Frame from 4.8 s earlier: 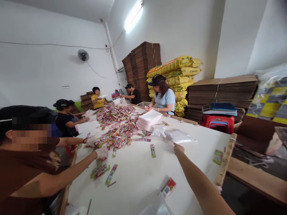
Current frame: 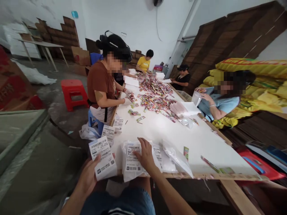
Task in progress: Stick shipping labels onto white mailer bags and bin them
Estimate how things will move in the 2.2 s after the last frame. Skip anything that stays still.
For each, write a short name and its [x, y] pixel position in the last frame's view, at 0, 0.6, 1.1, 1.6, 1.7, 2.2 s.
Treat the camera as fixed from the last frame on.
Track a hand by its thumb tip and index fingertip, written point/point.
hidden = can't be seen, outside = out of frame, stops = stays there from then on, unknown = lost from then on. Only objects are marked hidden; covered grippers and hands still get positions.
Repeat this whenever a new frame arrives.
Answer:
strip of shipping labels: [103, 158] [118, 150] [91, 147] [104, 149] [106, 150] [117, 155]
white mailer bag: [177, 158] [177, 158] [177, 158] [169, 155] [173, 157] [161, 153]
single shipping label: hidden hidden [196, 137] [168, 153] [172, 155] [166, 157]
left hand: [104, 155]/[108, 152] [120, 164]/[120, 161] [105, 153]/[100, 146] unknown
right hand: [134, 153]/[134, 143] [130, 163]/[128, 156] [192, 135]/[189, 138] [164, 152]/[166, 142] [165, 150]/[167, 142] [153, 135]/[157, 141]

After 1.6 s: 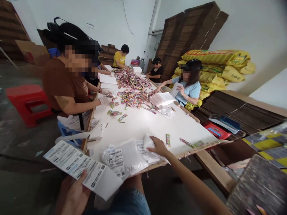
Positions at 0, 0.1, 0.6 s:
strip of shipping labels: [79, 168] [82, 168] [98, 170]
white mailer bag: [155, 149] [158, 149] [147, 150]
single shipping label: [153, 148] [157, 148] [151, 153]
right hand: [149, 148]/[151, 137] [150, 145]/[152, 137] [136, 135]/[141, 139]

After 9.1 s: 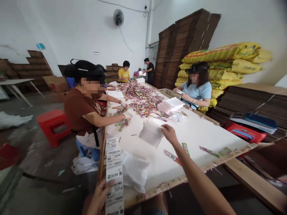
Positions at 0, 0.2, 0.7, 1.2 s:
strip of shipping labels: [114, 179] [115, 183] [109, 183] [81, 177]
white mailer bag: [151, 133] [161, 147] [159, 179] [159, 179]
left hand: [114, 179]/[115, 179] [116, 179]/[116, 182] [105, 175]/[108, 173] [81, 180]/[83, 171]
right hand: [164, 129]/[161, 128] [160, 133]/[156, 134] [117, 174]/[116, 163] [129, 153]/[129, 153]

